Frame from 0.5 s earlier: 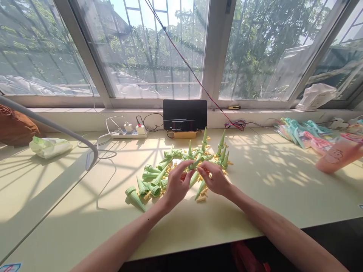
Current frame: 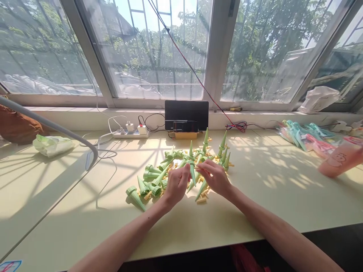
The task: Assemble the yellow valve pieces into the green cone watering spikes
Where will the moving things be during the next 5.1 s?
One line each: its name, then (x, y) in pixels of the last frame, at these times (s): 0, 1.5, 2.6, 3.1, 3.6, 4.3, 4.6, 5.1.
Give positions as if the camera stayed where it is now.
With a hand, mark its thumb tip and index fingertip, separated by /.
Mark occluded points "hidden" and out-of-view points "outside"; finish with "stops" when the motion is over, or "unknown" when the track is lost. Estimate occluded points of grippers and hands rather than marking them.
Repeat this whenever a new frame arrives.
green cone watering spike: (192, 172) (193, 166) (195, 161) (193, 170) (194, 173) (198, 159) (192, 170) (192, 168)
left hand: (188, 165)/(188, 183) (186, 160)/(188, 172) (195, 168)/(197, 166) (192, 165)/(190, 182) (196, 169)/(191, 179) (195, 167)/(193, 166) (189, 161)/(190, 179) (192, 163)/(191, 174)

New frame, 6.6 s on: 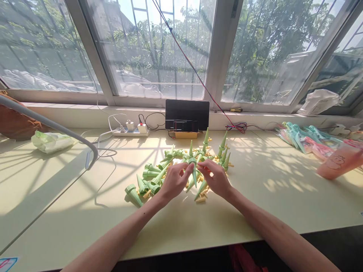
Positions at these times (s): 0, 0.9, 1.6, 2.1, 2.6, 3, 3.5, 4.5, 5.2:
green cone watering spike: (194, 172) (195, 170) (198, 160) (193, 168) (195, 170) (196, 165) (197, 165) (200, 163) (197, 174)
left hand: (194, 165)/(186, 179) (196, 171)/(193, 171) (188, 160)/(190, 173) (192, 161)/(192, 177) (194, 166)/(193, 176) (198, 171)/(198, 171) (198, 174)/(200, 170) (193, 166)/(194, 163) (199, 173)/(190, 183)
right hand: (200, 168)/(197, 168) (201, 167)/(201, 174) (204, 165)/(202, 169) (200, 169)/(198, 169) (202, 167)/(200, 172) (203, 167)/(203, 174) (203, 166)/(206, 174) (206, 162)/(208, 171) (203, 166)/(207, 176)

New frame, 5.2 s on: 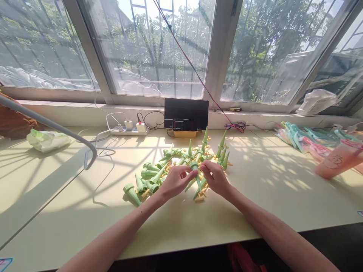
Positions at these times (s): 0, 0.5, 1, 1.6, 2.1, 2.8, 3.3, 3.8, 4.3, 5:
green cone watering spike: (196, 173) (196, 169) (198, 165) (195, 169) (195, 165) (198, 164) (197, 174) (196, 170) (194, 168) (196, 171)
left hand: (198, 172)/(189, 182) (199, 175)/(191, 175) (195, 171)/(198, 162) (193, 162)/(199, 180) (199, 176)/(198, 170) (188, 159)/(193, 170) (199, 171)/(195, 181) (199, 174)/(194, 169) (198, 171)/(197, 163) (198, 171)/(198, 160)
right hand: (202, 165)/(205, 175) (203, 164)/(207, 176) (204, 163)/(207, 174) (202, 165)/(206, 176) (203, 164)/(209, 175) (205, 162)/(207, 172) (202, 165)/(207, 176) (203, 165)/(208, 175) (201, 166)/(205, 176) (195, 173)/(201, 175)

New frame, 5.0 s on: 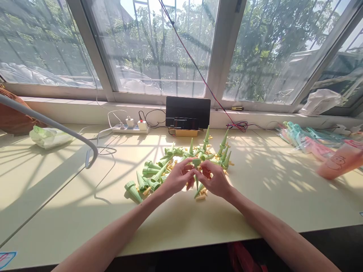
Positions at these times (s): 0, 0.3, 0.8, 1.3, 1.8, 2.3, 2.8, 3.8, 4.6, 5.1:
right hand: (197, 172)/(202, 174) (198, 173)/(203, 175) (198, 174)/(201, 171) (198, 173)/(194, 168) (197, 174)/(194, 170) (197, 175)/(191, 170) (197, 175)/(192, 171) (197, 175)/(193, 170) (194, 180)/(193, 165) (203, 168)/(200, 157)

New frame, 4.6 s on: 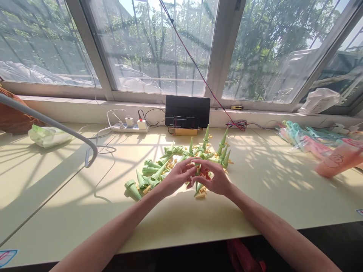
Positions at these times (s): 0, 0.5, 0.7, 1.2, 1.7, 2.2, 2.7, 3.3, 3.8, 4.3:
green cone watering spike: (197, 173) (192, 165) (188, 164) (186, 167) (186, 171) hidden hidden (187, 172) hidden hidden
small yellow valve cap: hidden hidden hidden hidden hidden hidden hidden (203, 183) (193, 163) (194, 164)
left hand: (198, 168)/(204, 160) (196, 162)/(195, 153) (193, 163)/(191, 155) (189, 168)/(190, 160) (188, 173)/(187, 172) (190, 173)/(189, 171) (195, 171)/(194, 177) (200, 183)/(194, 192) (191, 164)/(189, 173) (191, 164)/(190, 172)
right hand: (194, 179)/(193, 163) (202, 166)/(200, 156) (207, 159)/(204, 155) (208, 155)/(206, 158) (207, 157)/(205, 158) (206, 162)/(204, 164) (203, 166)/(204, 168) (205, 166)/(206, 170) (203, 163)/(201, 162) (198, 168)/(194, 167)

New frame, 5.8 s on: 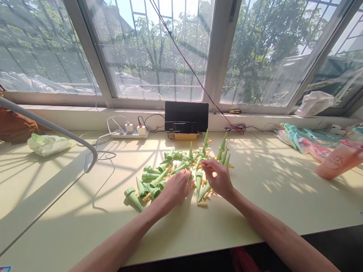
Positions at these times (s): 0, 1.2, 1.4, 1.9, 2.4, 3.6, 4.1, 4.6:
yellow valve stem: hidden (193, 165) (194, 166) (196, 167) (196, 168) (197, 170) stops
small yellow valve cap: (201, 163) (200, 167) (199, 168) (198, 168) (198, 169) (198, 171) (199, 172) (200, 173)
left hand: (191, 181)/(189, 183) (189, 166)/(188, 160) (190, 166)/(189, 161) (193, 169)/(192, 162) (195, 172)/(193, 162) (196, 172)/(195, 164) (197, 173)/(194, 170) (196, 175)/(195, 171)
right hand: (204, 166)/(200, 166) (202, 170)/(201, 169) (202, 170)/(200, 169) (201, 171)/(199, 170) (200, 170)/(199, 169) (199, 171)/(201, 177) (199, 171)/(205, 181) (201, 169)/(202, 182)

